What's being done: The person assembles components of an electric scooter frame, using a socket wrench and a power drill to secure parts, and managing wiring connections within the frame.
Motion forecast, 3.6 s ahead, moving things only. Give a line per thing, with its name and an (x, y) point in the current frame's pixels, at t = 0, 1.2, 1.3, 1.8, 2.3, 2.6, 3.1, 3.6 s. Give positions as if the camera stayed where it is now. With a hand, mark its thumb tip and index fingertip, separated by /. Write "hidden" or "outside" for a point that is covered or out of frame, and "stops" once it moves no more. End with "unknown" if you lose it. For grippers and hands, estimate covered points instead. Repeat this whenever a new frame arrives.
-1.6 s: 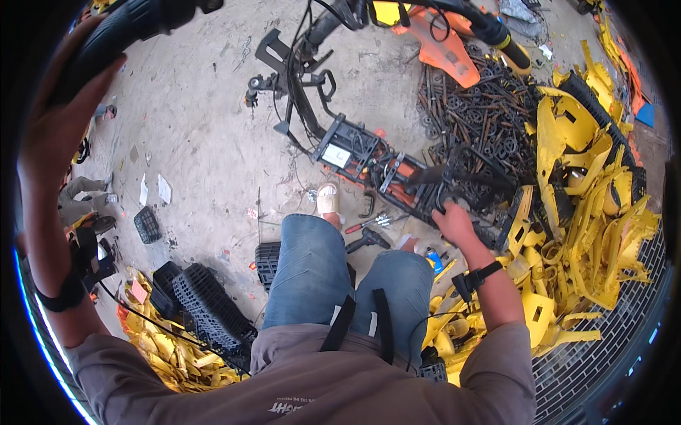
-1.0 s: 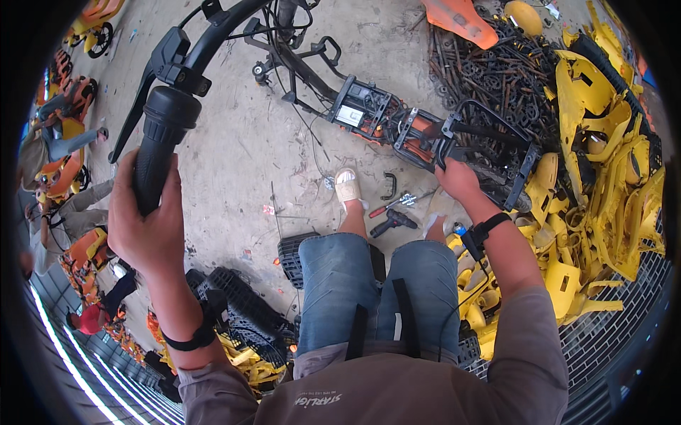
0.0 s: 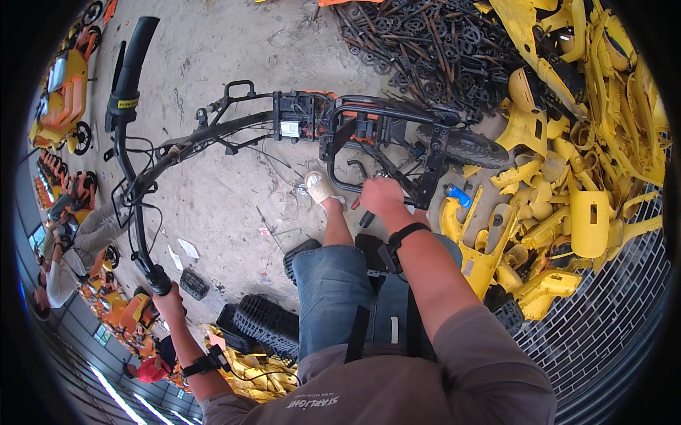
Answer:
black electric scooter frame: (325, 119) (325, 111) (317, 110) (304, 118) (312, 121) (318, 123) (336, 129) (331, 126)
left hand: (172, 281)/(173, 287) (162, 258)/(161, 262) (160, 256)/(159, 260) (166, 261)/(164, 264) (184, 283)/(181, 285) (176, 279)/(174, 280) (173, 279)/(171, 284) (181, 277)/(179, 280)
right hand: (369, 195)/(372, 194) (371, 164)/(375, 139) (430, 144)/(454, 127) (459, 128)/(439, 137) (450, 145)/(429, 154) (449, 140)/(430, 146) (439, 177)/(428, 181) (450, 171)/(438, 176)

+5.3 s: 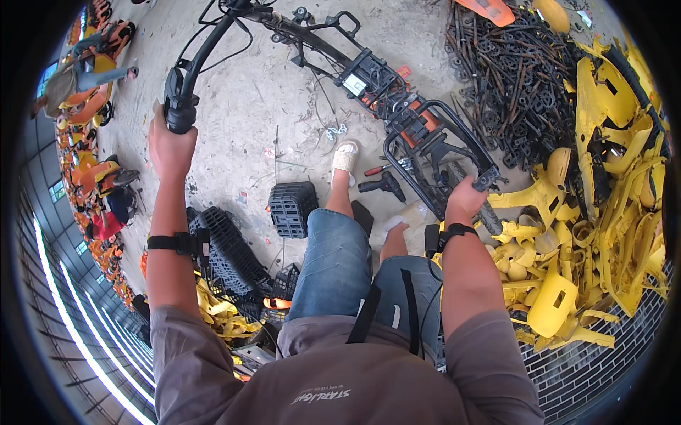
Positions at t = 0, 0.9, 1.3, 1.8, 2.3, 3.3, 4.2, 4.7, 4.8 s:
black electric scooter frame: (385, 98) (381, 87) (392, 91) (404, 94) (400, 86) (398, 86) (402, 88) (401, 81) (400, 81)
left hand: (186, 126)/(166, 104) (178, 139)/(156, 113) (191, 139)/(168, 107) (197, 116)/(176, 89) (202, 120)/(174, 91) (197, 149)/(170, 123) (197, 140)/(170, 113) (197, 138)/(169, 111) (198, 134)/(171, 107)

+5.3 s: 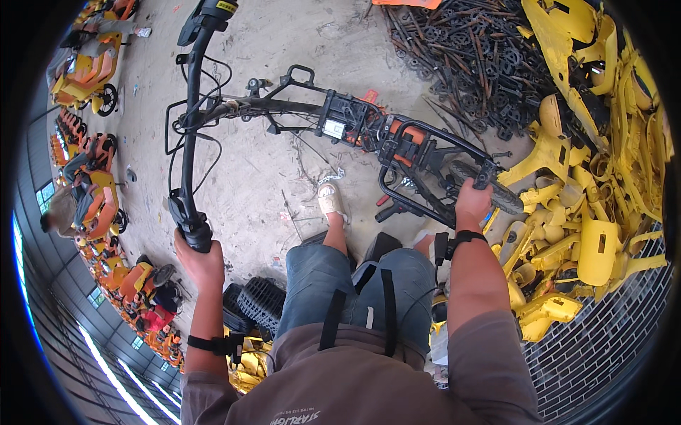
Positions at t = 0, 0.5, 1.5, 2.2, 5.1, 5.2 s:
black electric scooter frame: (367, 125) (377, 128) (404, 136) (379, 132) (374, 209) (375, 211)
left hand: (209, 243)/(177, 228) (203, 242)/(173, 227) (197, 236)/(178, 215) (201, 241)/(171, 226) (182, 185)/(153, 177) (183, 190)/(152, 182)
right hand: (473, 179)/(484, 187) (467, 180)/(478, 187) (455, 177)/(467, 185) (468, 178)/(479, 186) (510, 281)/(509, 276) (516, 287)/(515, 284)

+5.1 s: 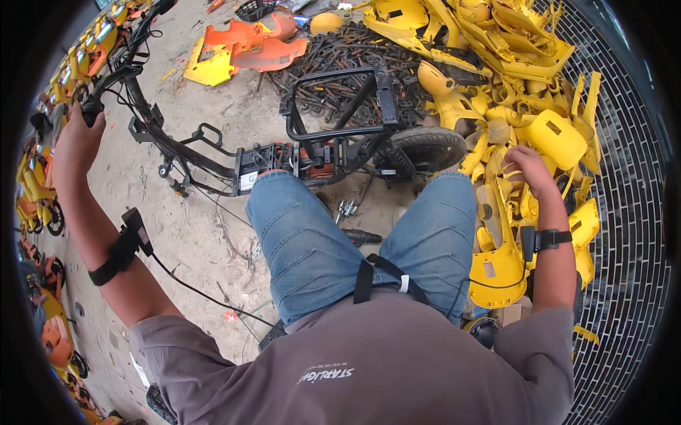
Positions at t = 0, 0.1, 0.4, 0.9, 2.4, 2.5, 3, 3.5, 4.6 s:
black electric scooter frame: (293, 165) (293, 161) (310, 160) (344, 153) (350, 138) (353, 140) (352, 138) (352, 138) (335, 141)
blue spray can: (439, 193) (439, 193) (439, 193) (439, 193) (439, 193) (439, 193) (431, 198) (455, 232) (457, 243)
small curved yellow plastic panel: (449, 224) (449, 224) (449, 224) (449, 224) (493, 217) (471, 219) stops
left hand: (92, 116)/(76, 107) (92, 114)/(75, 105) (84, 118)/(71, 109) (260, 116)/(245, 88) (354, 144)/(356, 100) (352, 142)/(358, 98) (349, 140)/(356, 95) (350, 135)/(352, 93) (327, 126)/(329, 110)
right hand: (503, 149)/(499, 154) (516, 153)/(513, 158) (491, 216)/(487, 220) (450, 284)/(445, 287) (463, 222)/(458, 222) (439, 210)/(441, 211) (419, 204)/(427, 196) (445, 232)/(458, 234) (434, 195)/(435, 197)

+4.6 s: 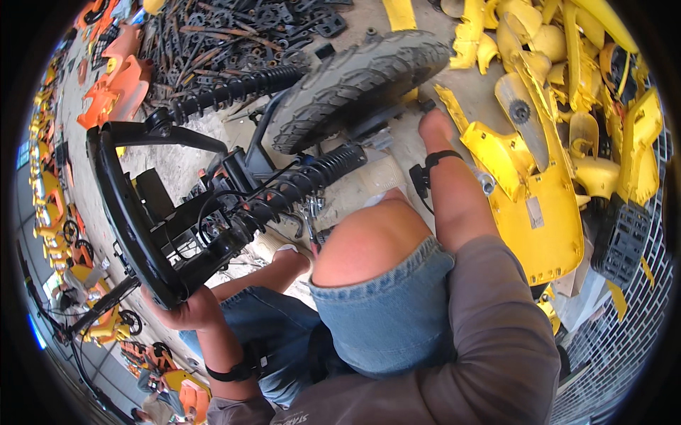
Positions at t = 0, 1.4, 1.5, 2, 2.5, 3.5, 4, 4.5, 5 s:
black electric scooter frame: (208, 218) (188, 275) (188, 274) (186, 277) (194, 254) (182, 316) (183, 317) (183, 316) (182, 309)
left hand: (167, 270)/(145, 269) (216, 267)/(167, 251) (219, 267)/(167, 250) (224, 286)/(165, 273) unknown
right hand: (429, 116)/(433, 116) (304, 325)/(290, 250) (242, 355)/(231, 269) (188, 226)/(189, 170) (241, 243)/(226, 188) (214, 242)/(213, 213) (221, 253)/(216, 238) (220, 259)/(215, 242) (224, 258)/(220, 239)

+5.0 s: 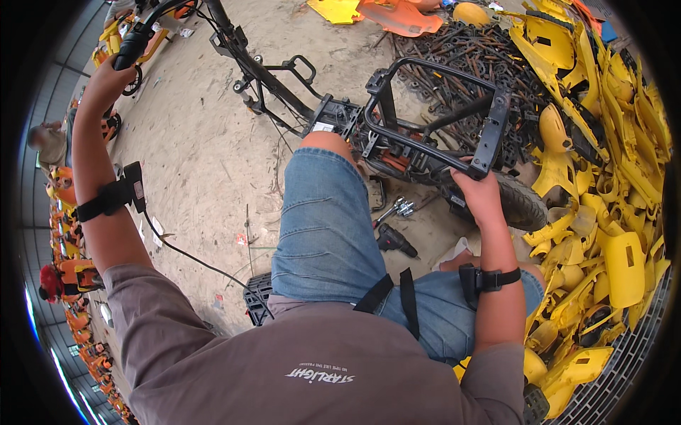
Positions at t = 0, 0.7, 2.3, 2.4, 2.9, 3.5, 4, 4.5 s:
black electric scooter frame: (370, 138) (378, 140) (382, 142) (382, 142) (366, 141) (356, 148) (354, 141) (355, 138)
left hand: (133, 69)/(125, 62) (122, 72)/(121, 65) (116, 70)/(111, 67) (116, 70)/(110, 68) (112, 72)/(107, 68) (82, 92)/(81, 95) (92, 95)/(93, 84) (97, 94)/(99, 79)
right hand: (455, 171)/(459, 165) (456, 177)/(468, 166) (473, 196)/(483, 172) (474, 197)/(484, 174) (430, 239)/(435, 236) (366, 258)/(372, 259) (381, 251)/(388, 254) (387, 249)/(393, 253)

